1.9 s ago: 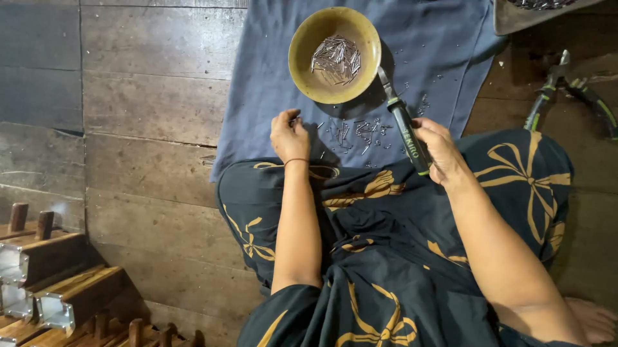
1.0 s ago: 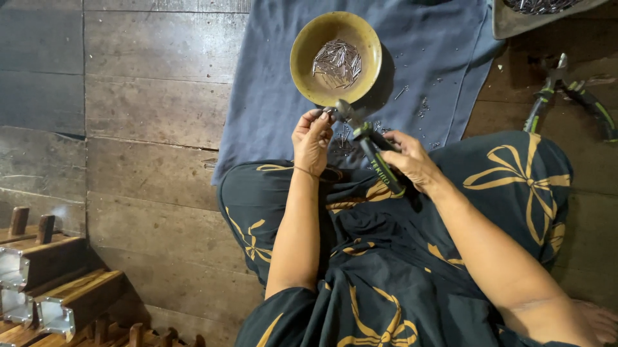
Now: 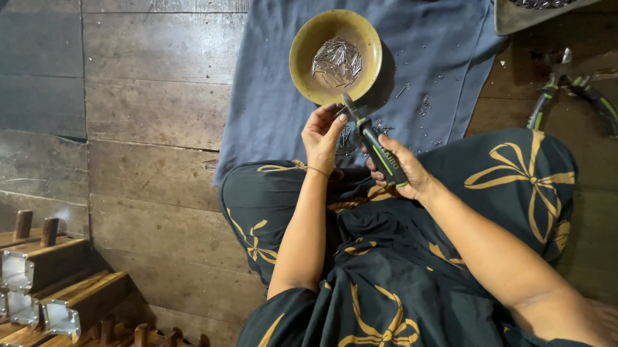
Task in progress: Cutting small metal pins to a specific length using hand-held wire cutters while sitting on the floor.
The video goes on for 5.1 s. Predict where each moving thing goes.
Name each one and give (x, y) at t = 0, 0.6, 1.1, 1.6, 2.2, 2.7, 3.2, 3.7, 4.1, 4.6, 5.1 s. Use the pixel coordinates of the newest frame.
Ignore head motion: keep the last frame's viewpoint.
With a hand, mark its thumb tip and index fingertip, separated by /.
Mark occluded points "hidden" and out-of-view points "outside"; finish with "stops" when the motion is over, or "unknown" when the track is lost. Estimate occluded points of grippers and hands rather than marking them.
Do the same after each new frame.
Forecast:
black and green wire cutters: (370, 136) (366, 145) (377, 154) (377, 156) (405, 125) (404, 127) (401, 129) (383, 136) (366, 150) (385, 132) (366, 148)
small metal pin: (341, 110) (349, 115) (367, 121) (369, 124) hidden hidden hidden hidden hidden hidden hidden
left hand: (347, 114)/(336, 103) (351, 116)/(348, 114) (366, 122)/(364, 122) (368, 124)/(367, 123) (333, 145)/(336, 140) (348, 139)/(345, 141) (347, 131)/(356, 112) (334, 113)/(335, 112) (334, 110)/(334, 108) (341, 112)/(340, 110) (343, 112)/(343, 110)
right hand: (380, 134)/(371, 157) (380, 132)/(361, 162) (361, 163)/(363, 182) (362, 169)/(360, 178) (389, 140)/(386, 145) (386, 142)/(383, 148) (385, 144)/(389, 159) (392, 144)/(383, 141) (371, 156)/(372, 150) (389, 137)/(379, 140) (370, 148)/(367, 150)

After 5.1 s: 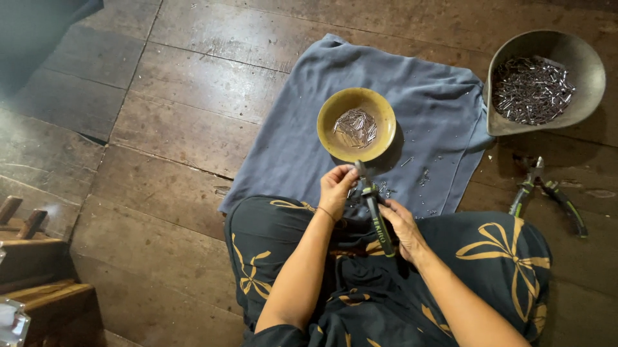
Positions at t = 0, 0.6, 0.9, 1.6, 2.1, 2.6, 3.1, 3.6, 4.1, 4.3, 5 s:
black and green wire cutters: (373, 203) (374, 199) (375, 206) (377, 210) (388, 204) (414, 187) (408, 188) (405, 189) (408, 189) stops
small metal pin: (355, 169) (359, 169) (368, 175) (371, 180) hidden hidden hidden hidden hidden hidden hidden
left hand: (356, 169)/(355, 168) (358, 169)/(358, 167) (367, 175)/(365, 173) (369, 180)/(370, 180) (366, 162)/(364, 166) (325, 191)/(323, 188) (321, 198)/(320, 196) (326, 208)/(327, 205) (348, 186)/(342, 178) (348, 186)/(342, 178) (352, 181)/(349, 173)
right hand: (377, 204)/(373, 206) (381, 202)/(364, 210) (382, 203)/(362, 213) (360, 232)/(361, 232) (373, 220)/(373, 227) (394, 202)/(394, 202) (392, 203)/(392, 203) (389, 203)/(389, 204) (391, 203)/(391, 203) stops

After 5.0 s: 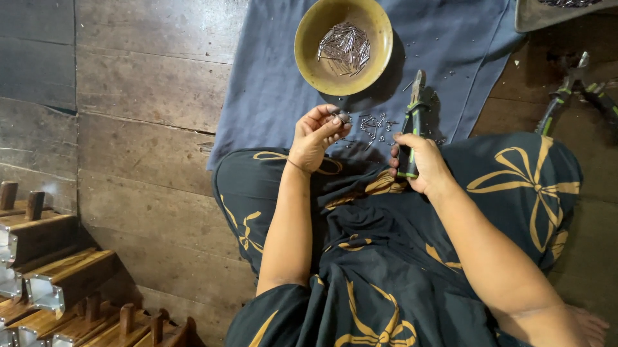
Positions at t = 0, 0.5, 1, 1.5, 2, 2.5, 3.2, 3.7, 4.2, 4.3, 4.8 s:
black and green wire cutters: (413, 118) (379, 136) (370, 142) (369, 138) (366, 143) (372, 151) (378, 146) (413, 120) (406, 123) stops
small metal pin: (338, 116) (334, 109) (341, 113) (344, 111) (351, 111) (362, 115) hidden hidden hidden hidden hidden
left hand: (340, 120)/(337, 110) (334, 111)/(326, 92) (346, 116)/(333, 94) (351, 114)/(342, 100) (351, 112)/(349, 109) (361, 115)/(361, 115) (356, 107)/(357, 108) (347, 132)/(342, 126) (353, 123)/(351, 119) (355, 118)/(354, 112) (357, 115)/(357, 99)
right hand: (393, 136)/(393, 142) (386, 145)/(382, 135) (373, 146)/(371, 144) (379, 136)/(363, 153) (387, 131)/(351, 152) (356, 160)/(355, 176) (364, 162)/(363, 168) (392, 136)/(392, 143) (386, 139)/(388, 149) stops

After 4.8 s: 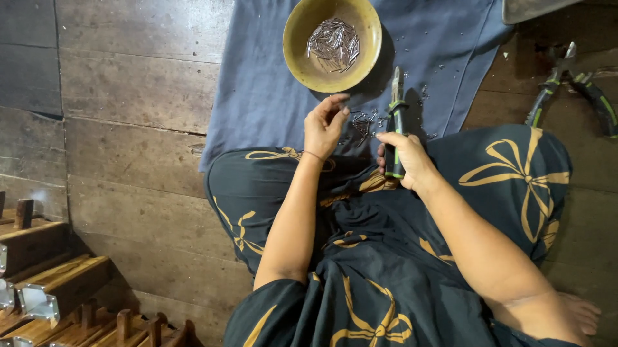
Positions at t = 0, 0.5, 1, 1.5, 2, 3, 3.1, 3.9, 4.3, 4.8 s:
black and green wire cutters: (396, 116) (407, 111) (410, 109) (407, 110) (393, 116) (397, 106) (395, 106) (388, 112) (368, 135) (360, 134)
left hand: (347, 111)/(347, 95) (363, 120)/(365, 120) (348, 120)/(348, 116) (366, 124)/(364, 126) (335, 101)/(337, 97) (297, 151)/(299, 148) (300, 157)/(302, 152) (338, 138)/(339, 135) (327, 105)/(328, 103) (333, 108)/(335, 104)
right hand: (377, 136)/(379, 141) (385, 128)/(388, 140) (388, 127)/(390, 140) (384, 129)/(387, 140) (399, 130)/(386, 126) (401, 118)/(398, 117) (400, 118)/(396, 117) (394, 119)/(390, 121) (369, 142)/(373, 133) (372, 133)/(368, 139)

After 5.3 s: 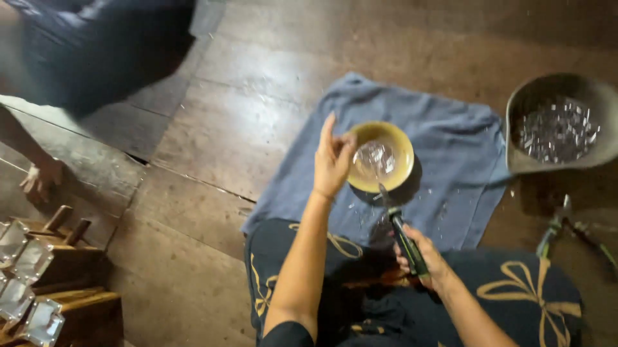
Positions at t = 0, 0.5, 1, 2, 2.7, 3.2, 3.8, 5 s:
black and green wire cutters: (399, 226) (404, 225) (399, 228) (396, 232) (393, 231) (394, 234) (397, 244) (388, 240)
small metal pin: (373, 205) (377, 205) (382, 205) (376, 201) (375, 200) (379, 202) (389, 210) (377, 205)
left hand: (352, 142)/(332, 116) (346, 76)/(316, 32) (384, 209)/(383, 199) (377, 204)/(377, 203) (375, 201)/(377, 201) (380, 203)/(378, 203) (390, 211)/(389, 213) (381, 207)/(380, 203)
right hand: (406, 228)/(391, 236) (412, 228)/(397, 236) (404, 230)/(393, 237) (400, 236)/(388, 243) (410, 226)/(387, 247) (398, 231)/(392, 250) (382, 250)/(380, 264) (392, 249)/(396, 241)

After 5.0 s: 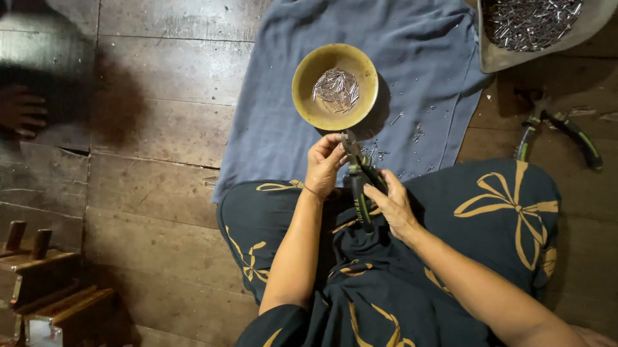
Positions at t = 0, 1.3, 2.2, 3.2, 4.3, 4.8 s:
black and green wire cutters: (360, 175) (367, 179) (392, 157) (401, 146) (406, 141) (414, 137)
small metal pin: (342, 141) (359, 148) hidden hidden hidden hidden
left hand: (346, 143)/(346, 138) (359, 148)/(356, 148) (326, 111)/(322, 108) (329, 153)/(322, 148) (334, 151)/(339, 149) (349, 152)/(349, 151)
right hand: (366, 184)/(369, 174) (359, 187)/(353, 202) (379, 170)/(377, 176) (387, 159)/(388, 167) (391, 158)/(391, 159) (398, 154)/(397, 155)

